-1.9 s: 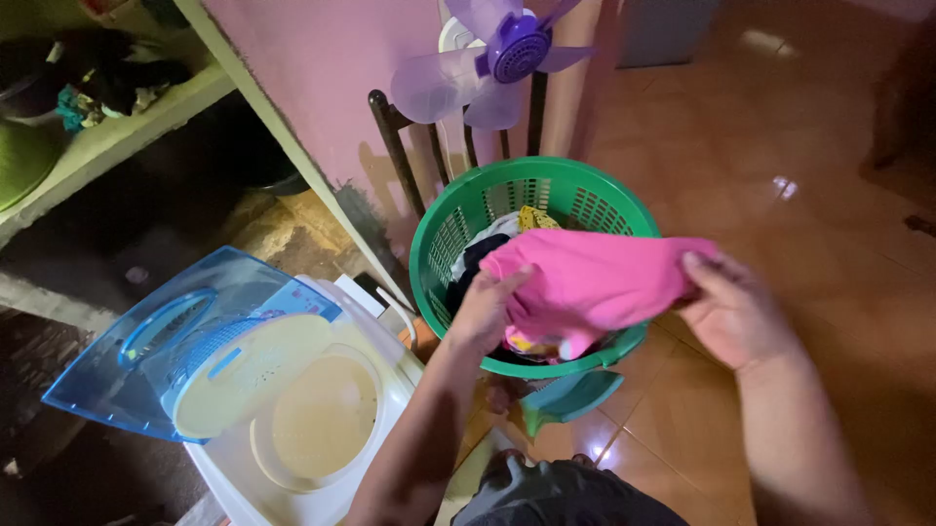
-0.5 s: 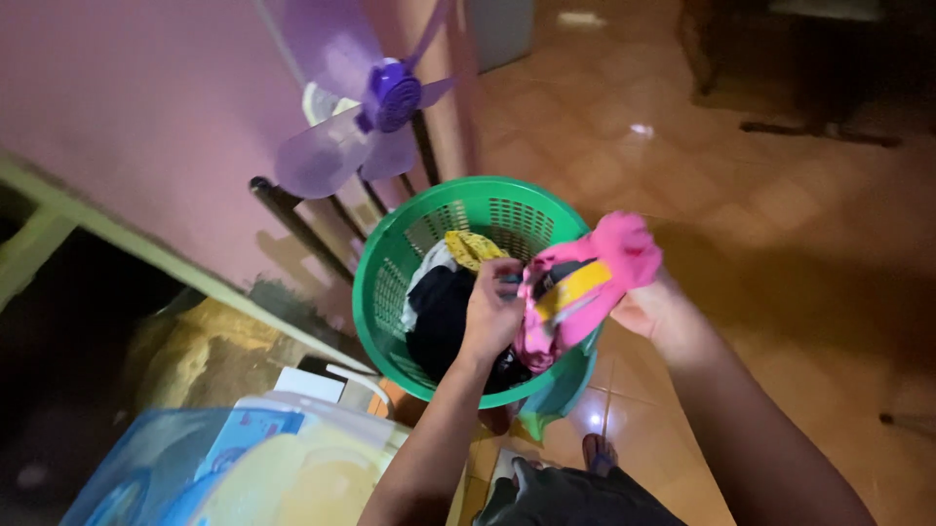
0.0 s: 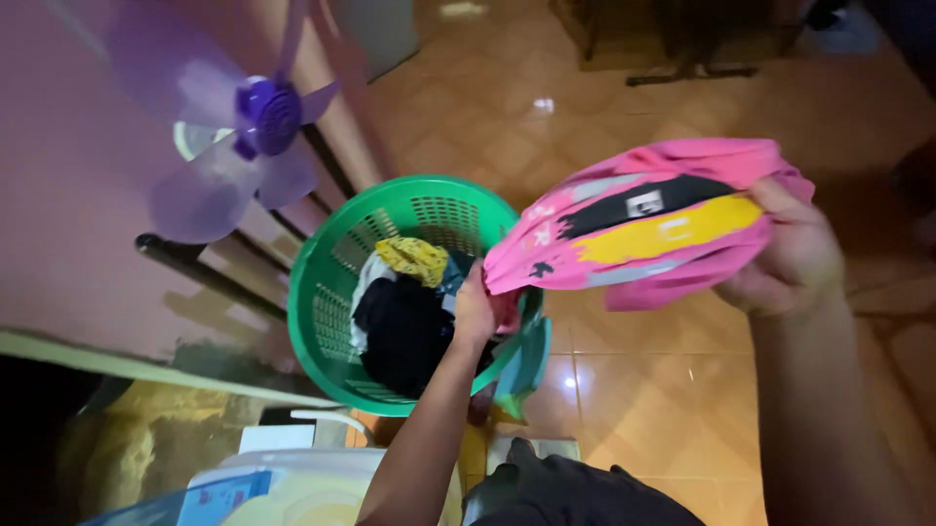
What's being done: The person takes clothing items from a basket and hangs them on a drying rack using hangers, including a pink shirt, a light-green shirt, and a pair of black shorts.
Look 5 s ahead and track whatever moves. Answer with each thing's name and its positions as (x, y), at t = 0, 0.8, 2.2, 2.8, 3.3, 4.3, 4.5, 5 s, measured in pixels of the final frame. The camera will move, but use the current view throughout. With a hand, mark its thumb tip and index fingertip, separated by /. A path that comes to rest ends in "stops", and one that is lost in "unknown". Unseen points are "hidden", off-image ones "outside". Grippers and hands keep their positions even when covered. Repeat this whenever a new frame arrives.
pink printed T-shirt: (651, 226) outside outside outside outside outside outside outside
left hand: (509, 273)/(497, 256) (849, 354)/(860, 333) outside outside outside outside outside outside
right hand: (754, 167)/(693, 159) outside outside outside outside outside outside outside

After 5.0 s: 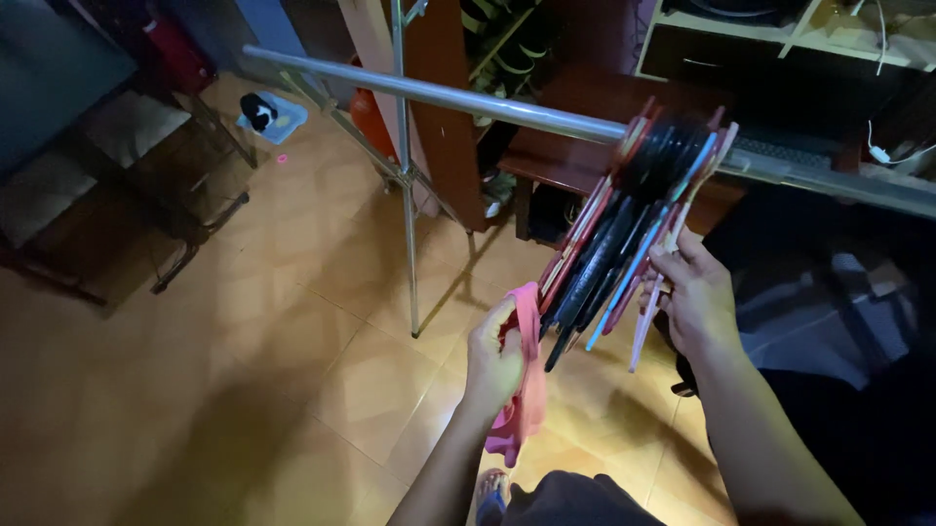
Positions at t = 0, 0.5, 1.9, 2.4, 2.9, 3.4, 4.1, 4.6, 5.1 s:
pink printed T-shirt: (524, 377) (505, 358) (536, 427) (658, 472) (721, 484) (711, 459) (702, 481) (684, 470) (743, 510)
light pink plastic hanger: (670, 251) (632, 233) (700, 372) outside outside outside (935, 459) (780, 436) (820, 470)
left hand: (514, 335)/(531, 297) (496, 319)/(513, 283) (535, 382)/(530, 348) (657, 397)/(681, 350) (750, 391)/(774, 365) (662, 329)/(673, 294) (724, 399)/(783, 353) (647, 340)/(683, 308) (602, 337)/(622, 320)
right hand: (655, 251)/(651, 232) (622, 229)/(615, 209) (720, 377)/(699, 365) (832, 465)/(850, 456) (775, 482)/(787, 475) (845, 493)/(857, 489) (788, 492)/(798, 487) (773, 490)/(770, 473) (857, 513)/(859, 512)

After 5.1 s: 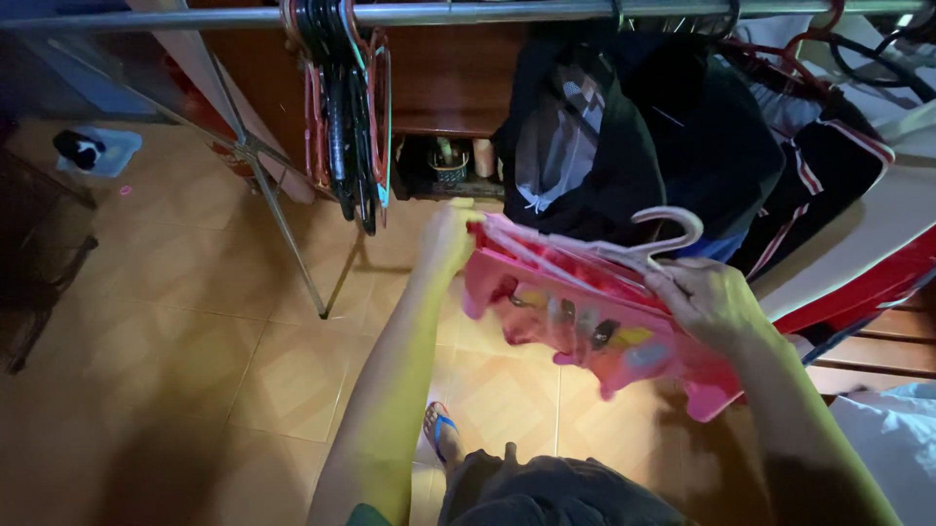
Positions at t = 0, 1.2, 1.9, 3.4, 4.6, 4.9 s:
pink printed T-shirt: (592, 319) (595, 345) (572, 329) (550, 309) (575, 327) (584, 332)
light pink plastic hanger: (622, 260) (607, 268) (562, 236) (559, 228) (610, 256) (648, 257)
left hand: (467, 232)/(479, 211) (533, 246)/(530, 210) (540, 232)/(552, 205) (543, 232)/(556, 207) (589, 252)/(613, 227) (516, 203)/(508, 160)
right hand: (649, 280)/(655, 282) (626, 287)/(622, 290) (648, 308)/(649, 288) (651, 328)/(653, 326) (607, 289)/(627, 271) (645, 269)/(644, 270)

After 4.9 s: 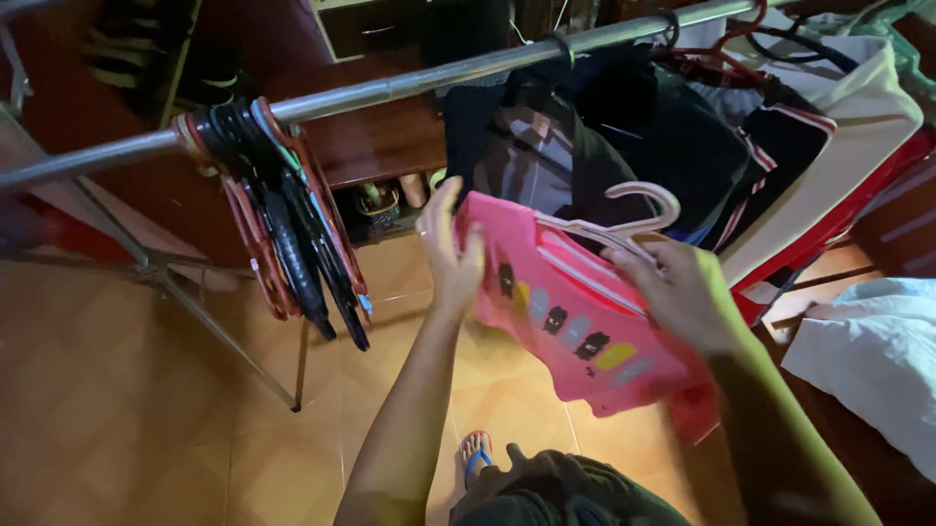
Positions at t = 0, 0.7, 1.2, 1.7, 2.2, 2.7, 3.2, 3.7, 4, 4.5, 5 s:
pink printed T-shirt: (578, 324) (567, 310) (576, 324) (560, 313) (552, 306) (535, 266) (537, 242) (520, 246) (507, 249) (527, 255) (526, 247)
light pink plastic hanger: (614, 241) (624, 235) (581, 230) (558, 218) (546, 199) (526, 158) (525, 142) (486, 148) (478, 150) (495, 145) (482, 148)
black garment with gray lining on a hanger: (541, 153) (541, 153) (541, 153) (541, 153) (541, 153) (541, 153) (541, 153) (541, 153) (576, 211) (590, 214) (581, 217)
dark navy garment on a hanger: (673, 146) (673, 146) (673, 146) (673, 146) (673, 146) (673, 146) (673, 146) (673, 146) (673, 146) (679, 157) (660, 180)
left hand: (478, 223)/(462, 184) (442, 187)/(441, 172) (589, 314)/(591, 293) (574, 308)/(569, 307) (526, 263)/(518, 236) (537, 264)/(524, 223) (541, 265)/(529, 227) (527, 189)/(469, 147) (517, 171)/(478, 128) (534, 169)/(499, 121) (523, 173)/(484, 125)
right hand: (617, 253)/(613, 254) (630, 250)/(617, 250) (596, 246)/(572, 234) (569, 241)/(544, 227) (566, 217)/(563, 245) (548, 172)/(532, 187) (561, 165)/(556, 164) (603, 211)/(613, 146) (599, 209)/(598, 168) (602, 206)/(605, 173) (646, 173)/(650, 124)

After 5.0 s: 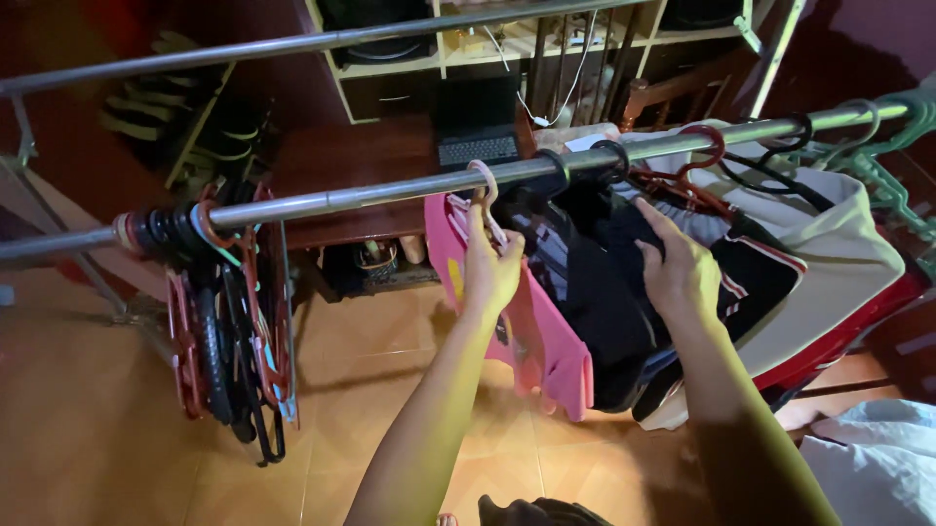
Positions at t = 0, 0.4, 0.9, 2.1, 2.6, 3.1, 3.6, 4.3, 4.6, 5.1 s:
pink printed T-shirt: (519, 310) (513, 309) (514, 313) (508, 287) (491, 283) (490, 293) (477, 310) (483, 313) (489, 316) (468, 329)
light pink plastic hanger: (480, 212) (478, 208) (484, 207) (454, 204) stops
black garment with gray lining on a hanger: (578, 285) (578, 285) (579, 282) (571, 263) stops
dark navy garment on a hanger: (646, 270) (640, 262) (650, 251) stops
left hand: (519, 236)/(483, 189) (513, 237)/(479, 190) (518, 235)/(485, 184) (491, 244)/(481, 219) (565, 385)/(537, 355) (572, 416)/(546, 374) (538, 430)/(539, 417) (531, 413)/(536, 409) (514, 391)/(517, 404) (543, 435)/(535, 437)
right hand: (641, 244)/(645, 198) (647, 237)/(658, 190) (577, 266)/(583, 214) (610, 297)/(612, 262) (565, 375)/(575, 353) (569, 378)/(576, 374) (576, 404)/(588, 382) (571, 426)/(592, 393) (599, 438)/(610, 420) (542, 426)/(559, 382)

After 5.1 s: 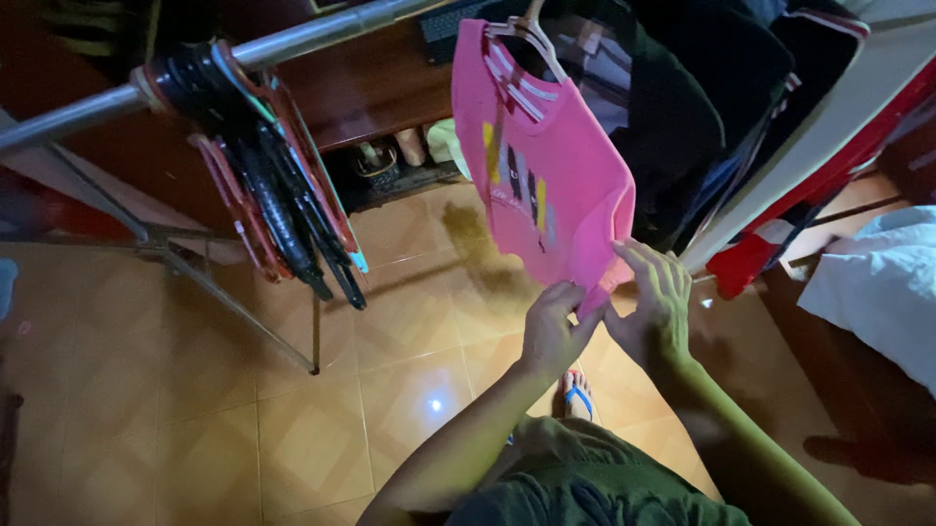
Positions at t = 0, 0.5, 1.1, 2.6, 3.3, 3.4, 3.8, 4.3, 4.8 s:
pink printed T-shirt: (544, 175) (539, 195) (540, 189) (529, 159) (529, 159) (529, 159) (529, 159) (529, 159) hidden
left hand: (602, 301)/(593, 304) (573, 314)/(554, 317) (591, 326)/(588, 306) (484, 315)/(480, 308) (415, 335)/(411, 333) (413, 352)/(409, 350) (416, 460)/(410, 461) outside outside
right hand: (600, 294)/(620, 244) (658, 268)/(647, 259) (702, 311)/(696, 293) (563, 292)/(562, 259) (527, 288)/(508, 248) (521, 292)/(501, 256) (489, 362)/(459, 335) (458, 520)/(412, 514) outside

